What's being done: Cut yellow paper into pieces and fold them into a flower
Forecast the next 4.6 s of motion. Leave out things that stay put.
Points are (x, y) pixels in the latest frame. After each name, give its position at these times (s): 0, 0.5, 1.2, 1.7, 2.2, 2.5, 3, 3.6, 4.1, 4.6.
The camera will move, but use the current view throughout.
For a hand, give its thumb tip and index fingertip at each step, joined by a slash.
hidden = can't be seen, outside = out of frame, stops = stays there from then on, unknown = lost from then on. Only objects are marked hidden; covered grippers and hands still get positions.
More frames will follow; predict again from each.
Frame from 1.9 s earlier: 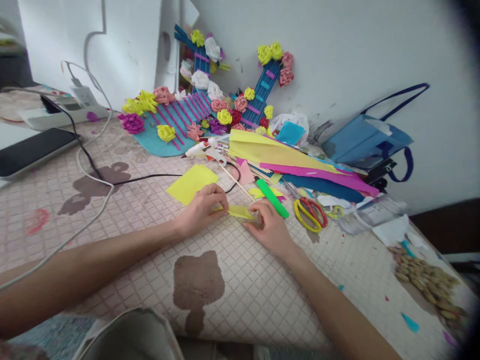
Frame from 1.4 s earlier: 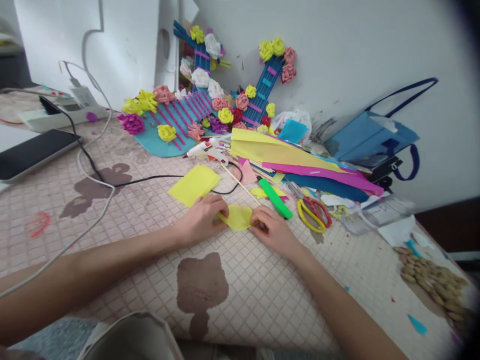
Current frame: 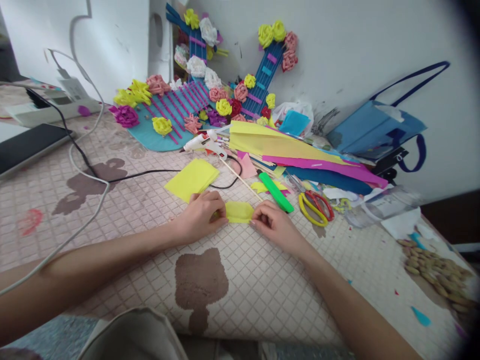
yellow paper folded into a strip: (239, 212) (238, 212) (239, 212) (238, 212) (239, 212) (240, 210) (239, 212) (238, 212) (236, 192) (238, 205)
left hand: (225, 218)/(221, 219) (224, 216)/(221, 219) (225, 215)/(221, 218) (225, 216)/(220, 219) (224, 215)/(226, 218) (238, 219)/(226, 217) (225, 217)/(226, 208) (224, 207)/(223, 206) (234, 204)/(230, 204) (230, 216)/(223, 209)
right hand: (253, 222)/(256, 224) (254, 220)/(255, 223) (254, 220)/(256, 223) (254, 219)/(256, 223) (254, 219)/(250, 219) (245, 219)/(249, 219) (257, 219)/(255, 217) (255, 214)/(253, 211) (246, 222)/(247, 215) (258, 217)/(248, 215)

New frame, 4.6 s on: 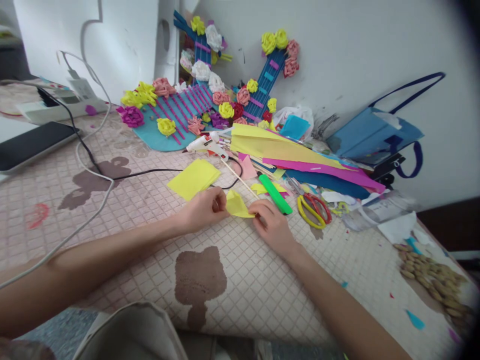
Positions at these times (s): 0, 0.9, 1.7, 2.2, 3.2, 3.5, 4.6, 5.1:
left hand: (230, 216)/(223, 209) (226, 209)/(227, 210) (221, 212)/(221, 213) (221, 210)/(221, 213) (223, 210)/(220, 213) (223, 210)/(219, 213) (231, 214)/(225, 212) (224, 210)/(229, 210)
right hand: (257, 218)/(247, 215) (253, 223)/(250, 224) (253, 224)/(251, 225) (253, 221)/(253, 225) (252, 221)/(254, 224) (251, 221)/(253, 224) (245, 219)/(248, 219) (247, 225)/(243, 217)

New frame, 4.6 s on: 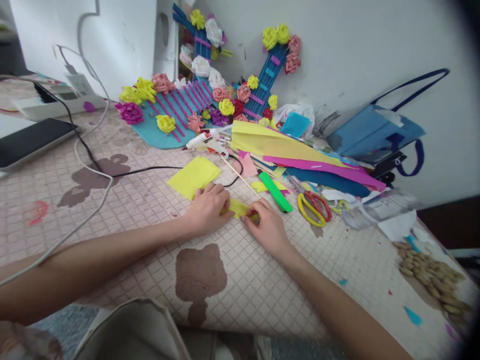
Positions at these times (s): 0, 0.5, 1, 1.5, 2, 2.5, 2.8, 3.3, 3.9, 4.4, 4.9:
left hand: (231, 212)/(225, 209) (225, 208)/(229, 208) (227, 213)/(230, 207) (229, 208)/(228, 210) (225, 201)/(221, 205) (228, 208)/(227, 209) (227, 201)/(223, 205) (226, 200)/(221, 203) (226, 201)/(224, 201) (226, 198)/(224, 199) (235, 214)/(235, 213)
right hand: (245, 217)/(248, 217) (247, 223)/(243, 215) (251, 219)/(243, 217) (249, 219)/(245, 217) (253, 212)/(252, 217) (249, 217)/(253, 209) (251, 214)/(250, 217) (253, 209)/(252, 215) (252, 211)/(252, 211) (253, 212)/(250, 208) (248, 218)/(244, 220)

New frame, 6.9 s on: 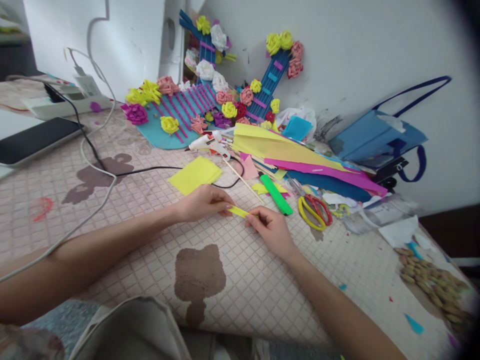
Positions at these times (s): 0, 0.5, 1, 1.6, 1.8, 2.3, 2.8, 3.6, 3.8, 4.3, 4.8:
yellow paper folded into a strip: (238, 211) (237, 206) (242, 203) (272, 173) (274, 180) (274, 188) (278, 188) stops
green utility knife: (275, 194) (275, 194) (275, 194) (277, 193) (279, 195) (291, 185) (276, 194) (284, 191) stops
yellow paper sheet: (195, 175) (195, 175) (195, 175) (195, 175) (195, 175) (195, 175) (195, 175) (195, 175) (195, 175) (195, 174) (215, 172)
left hand: (233, 207)/(234, 210) (231, 196)/(235, 202) (232, 194)/(229, 197) (254, 172)/(250, 180) (262, 177)/(259, 183) (260, 183)/(255, 189) (257, 183)/(255, 183) (189, 170)/(185, 160) (186, 170)/(184, 161) (192, 167)/(185, 167) (218, 167)/(211, 173)
right hand: (248, 216)/(247, 222) (251, 214)/(250, 220) (256, 210)/(254, 216) (277, 201)/(283, 191) (276, 202)/(281, 191) (288, 192)/(290, 193) (273, 203)/(277, 198) (266, 206)/(260, 200) (264, 208)/(256, 203) (261, 208)/(255, 206) (253, 215)/(253, 193)

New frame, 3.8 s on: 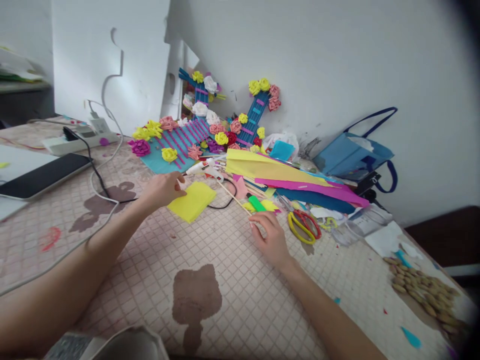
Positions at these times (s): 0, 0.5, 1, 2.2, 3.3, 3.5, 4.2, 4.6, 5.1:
yellow paper sheet: (193, 201) (192, 200) (207, 201) (225, 217) (230, 214) (230, 221) (233, 224) stops
left hand: (184, 194)/(183, 185) (189, 190)/(183, 191) (212, 191)/(206, 196) (222, 215)/(221, 210) (224, 214)/(230, 217) (228, 228)/(233, 226) (219, 230)/(225, 232) (221, 233)/(222, 239) (222, 240)/(223, 242)
right hand: (255, 226)/(248, 221) (253, 225)/(247, 224) (245, 233)/(244, 213) (241, 233)/(236, 218) (242, 233)/(249, 214) (242, 236)/(236, 233) (244, 240)/(239, 243) (243, 244)/(237, 246) (242, 244)/(238, 244)

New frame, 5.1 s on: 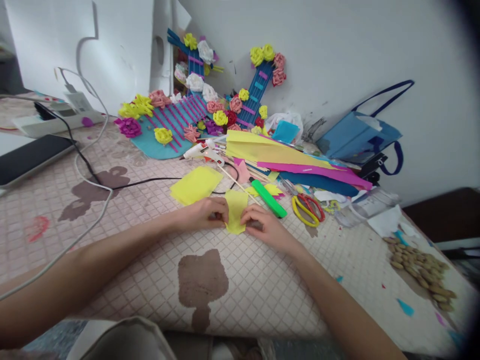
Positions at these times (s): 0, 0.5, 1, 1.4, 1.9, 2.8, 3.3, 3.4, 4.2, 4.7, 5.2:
right hand: (246, 229)/(243, 229) (239, 223)/(241, 226) (241, 225)/(243, 226) (240, 224)/(243, 225) (240, 222)/(242, 224) (241, 222)/(242, 224) (241, 222)/(241, 224) (241, 222)/(240, 222) (240, 222)/(238, 224) (235, 230)/(238, 222) (236, 224)/(238, 221)

